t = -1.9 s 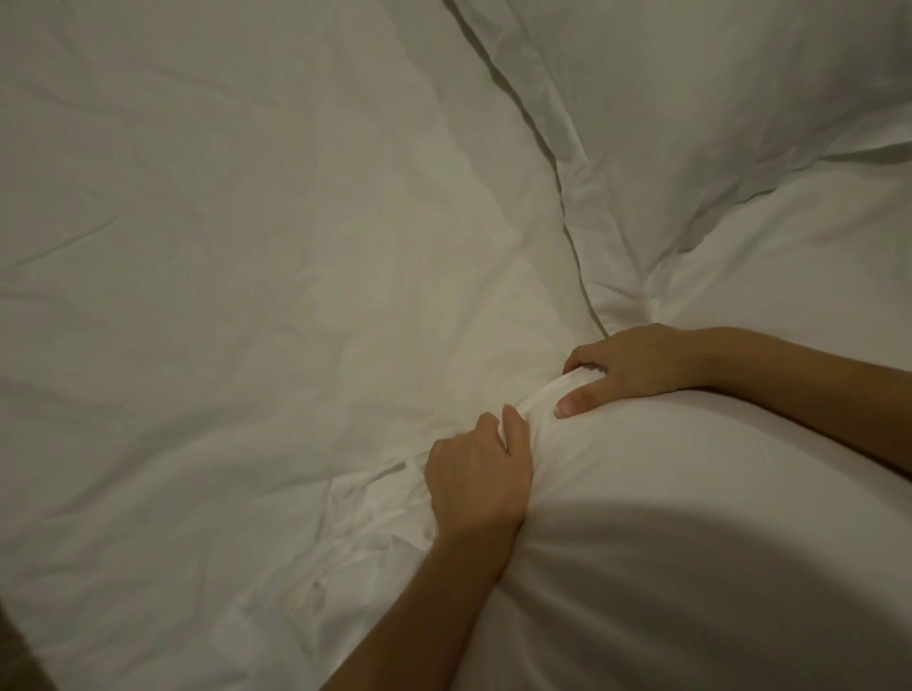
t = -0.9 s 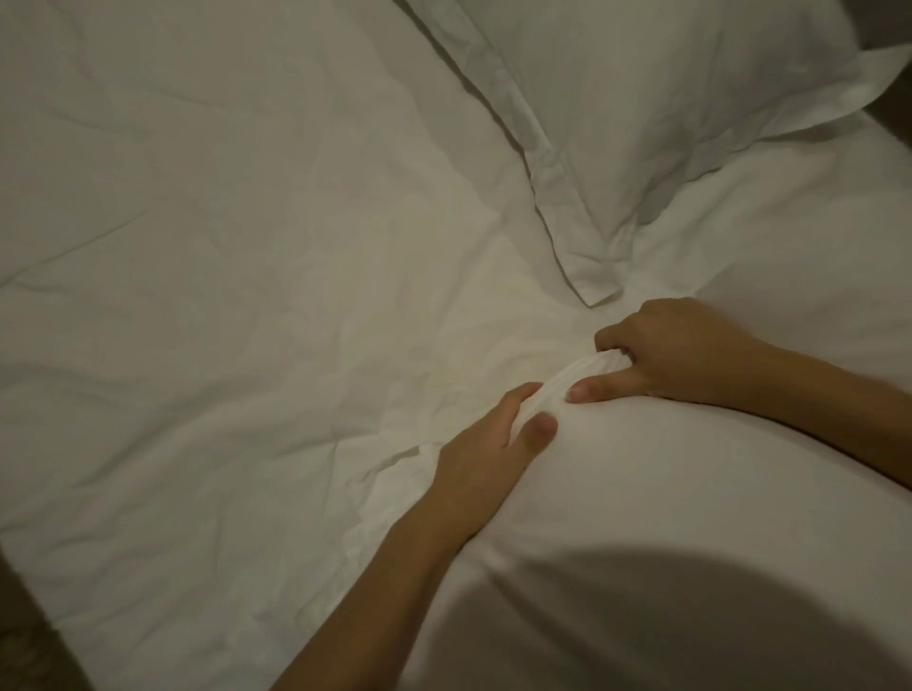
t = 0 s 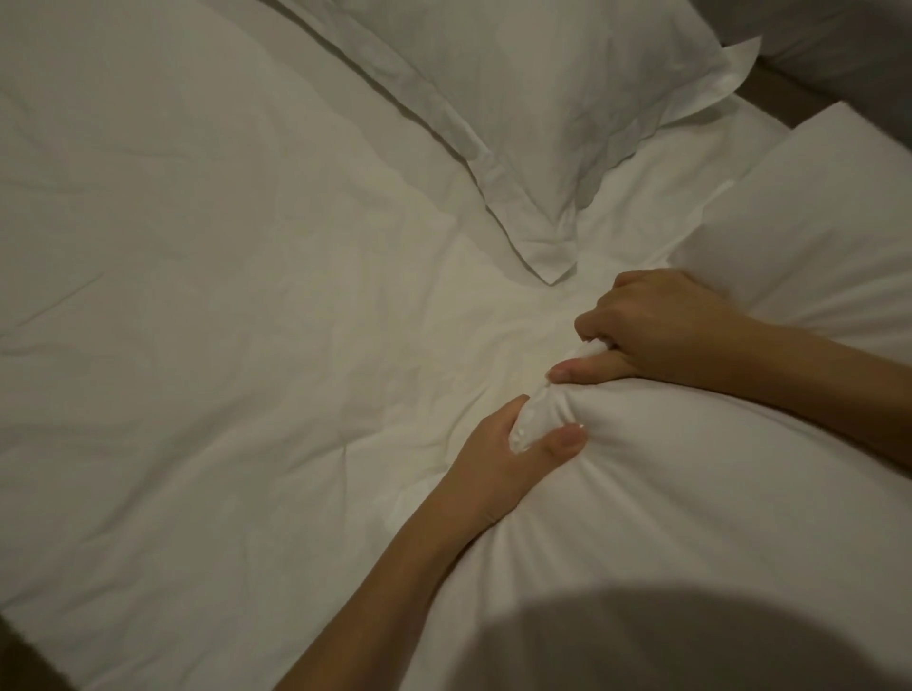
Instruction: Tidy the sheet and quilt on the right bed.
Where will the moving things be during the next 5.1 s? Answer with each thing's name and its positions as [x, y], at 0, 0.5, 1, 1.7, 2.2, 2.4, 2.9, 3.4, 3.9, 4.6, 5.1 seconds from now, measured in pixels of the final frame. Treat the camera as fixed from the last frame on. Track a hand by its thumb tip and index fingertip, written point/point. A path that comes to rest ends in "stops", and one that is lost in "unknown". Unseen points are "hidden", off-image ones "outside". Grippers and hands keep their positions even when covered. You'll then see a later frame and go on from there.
white pillow: [712, 492] [659, 467] [370, 223] [226, 97] [205, 97] [167, 74] outside outside outside outside outside
left hand: [591, 426]/[566, 415] [531, 394]/[532, 429] [247, 136]/[264, 206] outside/[68, 62] [88, 32]/[73, 84] [79, 4]/[59, 61] outside outside outside outside outside
right hand: [578, 385]/[615, 350] [502, 362]/[570, 334] [226, 87]/[329, 102] [103, 15]/[181, 45] [105, 35]/[161, 32] outside/[153, 7] outside outside outside outside outside

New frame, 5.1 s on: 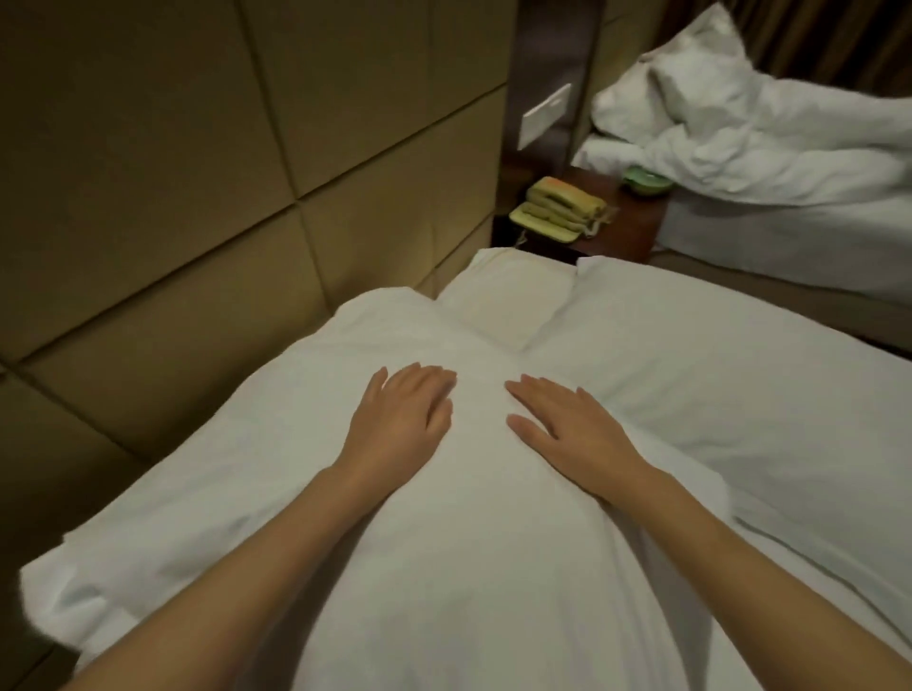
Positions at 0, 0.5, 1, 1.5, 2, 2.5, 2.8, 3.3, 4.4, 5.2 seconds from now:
white pillow: [755, 399] [755, 399] [755, 399] [744, 408] outside hidden hidden hidden [175, 189] [368, 456]
left hand: [449, 389]/[459, 363] [679, 400]/[687, 369] [745, 379]/[752, 345] [738, 375]/[728, 369] outside unknown
right hand: [511, 412]/[506, 376] [742, 444]/[748, 412] [809, 420]/[837, 390] [790, 416]/[803, 414] outside unknown

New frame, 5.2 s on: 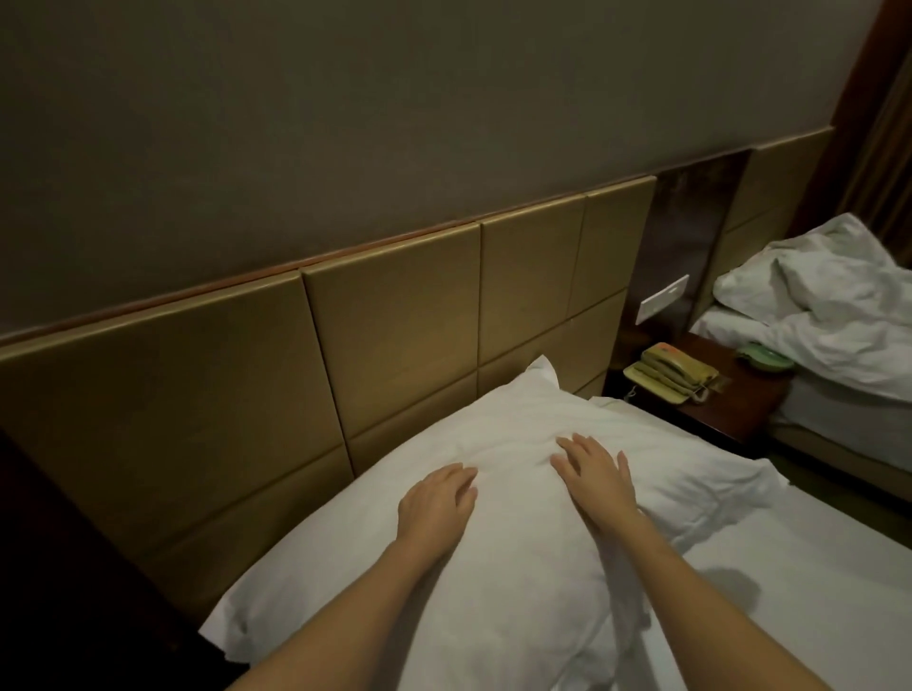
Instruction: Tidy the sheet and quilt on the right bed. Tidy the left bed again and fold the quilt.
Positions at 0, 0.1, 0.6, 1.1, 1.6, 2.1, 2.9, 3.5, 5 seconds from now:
left hand: [473, 478]/[474, 458] [476, 481]/[478, 459] [453, 504]/[469, 456] outside/[655, 682] unknown
right hand: [559, 451]/[558, 436] [554, 452]/[554, 439] [545, 502]/[567, 466] outside unknown

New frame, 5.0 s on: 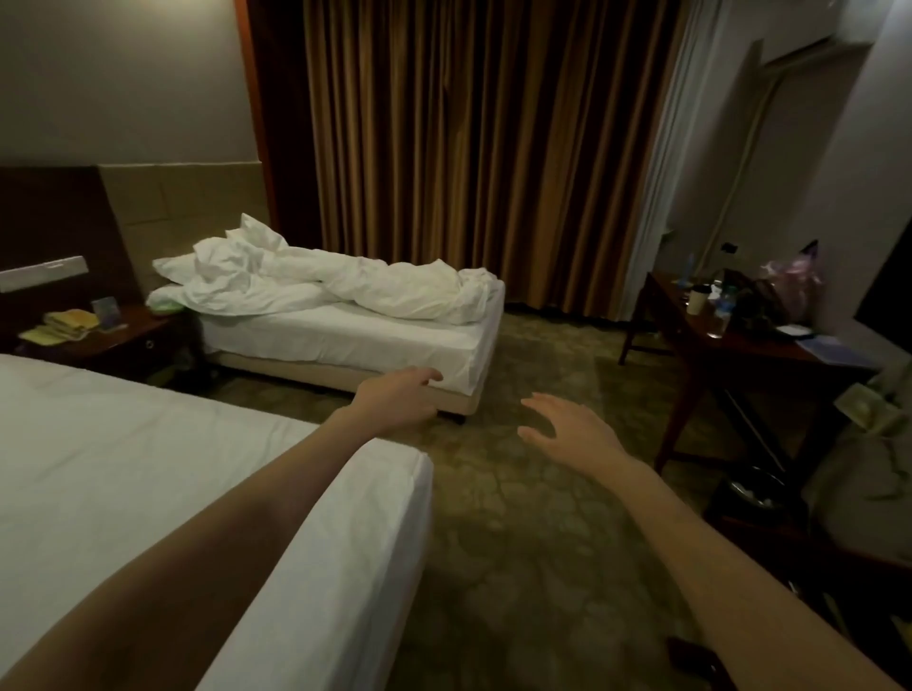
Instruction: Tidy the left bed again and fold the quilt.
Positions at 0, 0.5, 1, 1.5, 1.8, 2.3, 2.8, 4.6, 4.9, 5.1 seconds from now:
crumpled white quilt: [328, 281] [328, 281] [328, 281] [328, 281] [328, 281] [328, 281] [328, 281] [425, 280] stops
left hand: [438, 404]/[442, 375] [475, 318]/[473, 302] [458, 279]/[454, 270] [453, 264]/[452, 258] [451, 266]/[450, 262] [445, 281]/[445, 278] [454, 295]/[451, 295] unknown
right hand: [514, 426]/[520, 397] [516, 329]/[516, 317] [490, 287]/[487, 281] [476, 267]/[476, 263] [471, 266]/[470, 263] [459, 285]/[459, 284] [457, 295]/[456, 301] [449, 293]/[447, 289] stops

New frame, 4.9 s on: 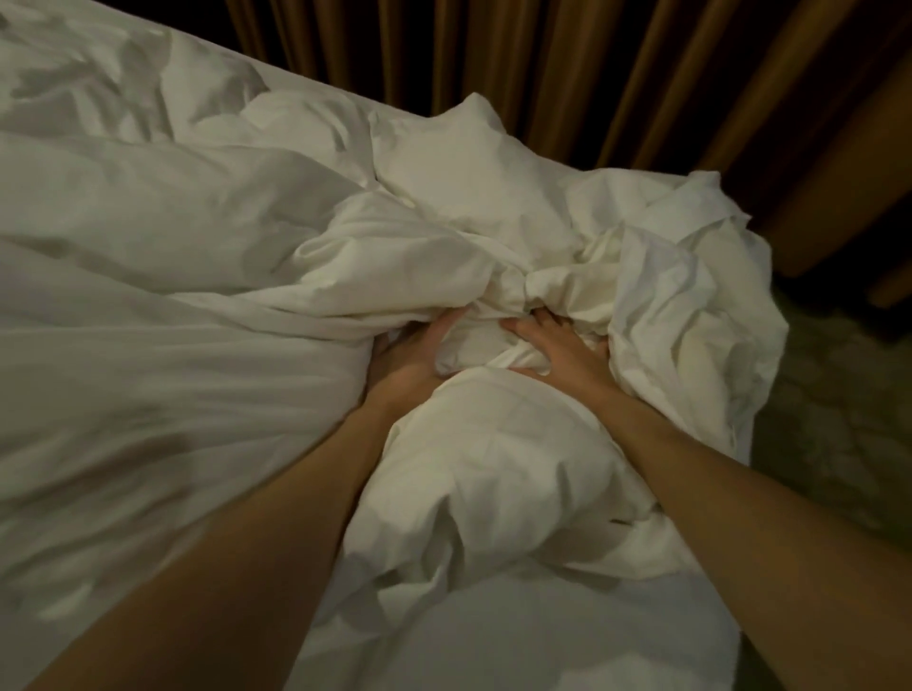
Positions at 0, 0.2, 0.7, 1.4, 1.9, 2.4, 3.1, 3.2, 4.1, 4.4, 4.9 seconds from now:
crumpled white quilt: [363, 271] [349, 277] [22, 376] [123, 397] hidden outside [33, 551] outside hidden hidden hidden
left hand: [446, 366]/[449, 303] [476, 381]/[465, 311] outside/[376, 579] [311, 644]/[303, 597] unknown
right hand: [503, 363]/[500, 313] [512, 372]/[515, 319] [545, 564]/[569, 467] [424, 611]/[427, 548] unknown

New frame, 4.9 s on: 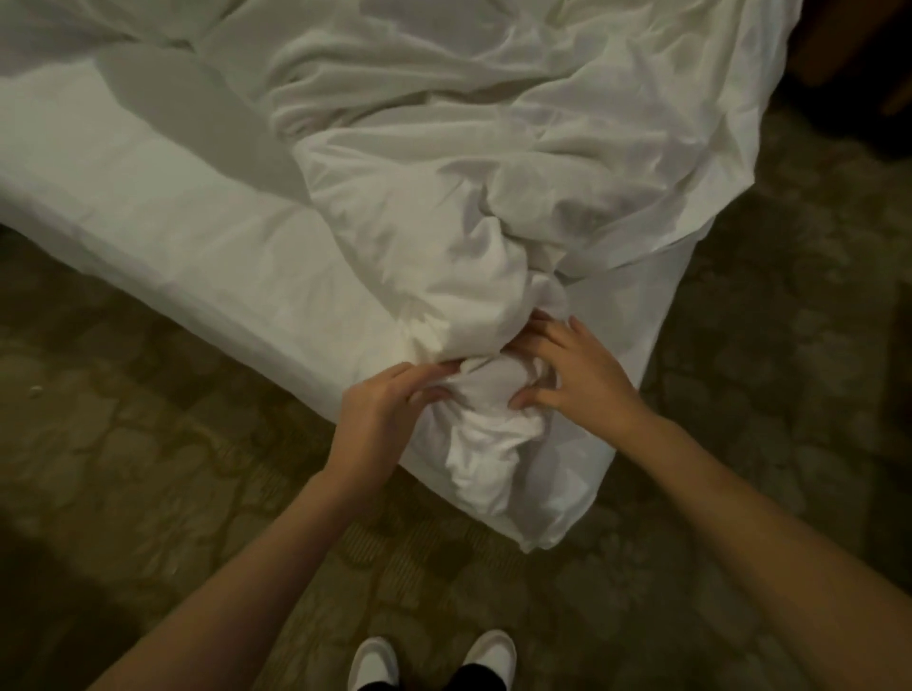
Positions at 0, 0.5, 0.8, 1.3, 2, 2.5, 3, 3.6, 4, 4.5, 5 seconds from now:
crumpled white quilt: [442, 107] [449, 78] [558, 88] [574, 168] [344, 40] outside outside outside outside outside outside
left hand: [447, 387]/[450, 371] [442, 365]/[443, 357] [649, 358]/[624, 356] [579, 449]/[584, 415] [363, 329]/[372, 299] [388, 228]/[397, 177] [428, 157]/[426, 166] [452, 5]/[446, 13] [386, 127]/[398, 135] [371, 196]/[365, 206] outside
right hand: [501, 398]/[497, 335] [561, 362]/[565, 366] [776, 315]/[755, 314] [638, 462]/[616, 428] [446, 335]/[457, 308] [420, 222]/[457, 187] [454, 205]/[471, 204] [494, 68]/[485, 64] [441, 144]/[455, 150] [390, 229]/[431, 217] [375, 26]/[365, 53]

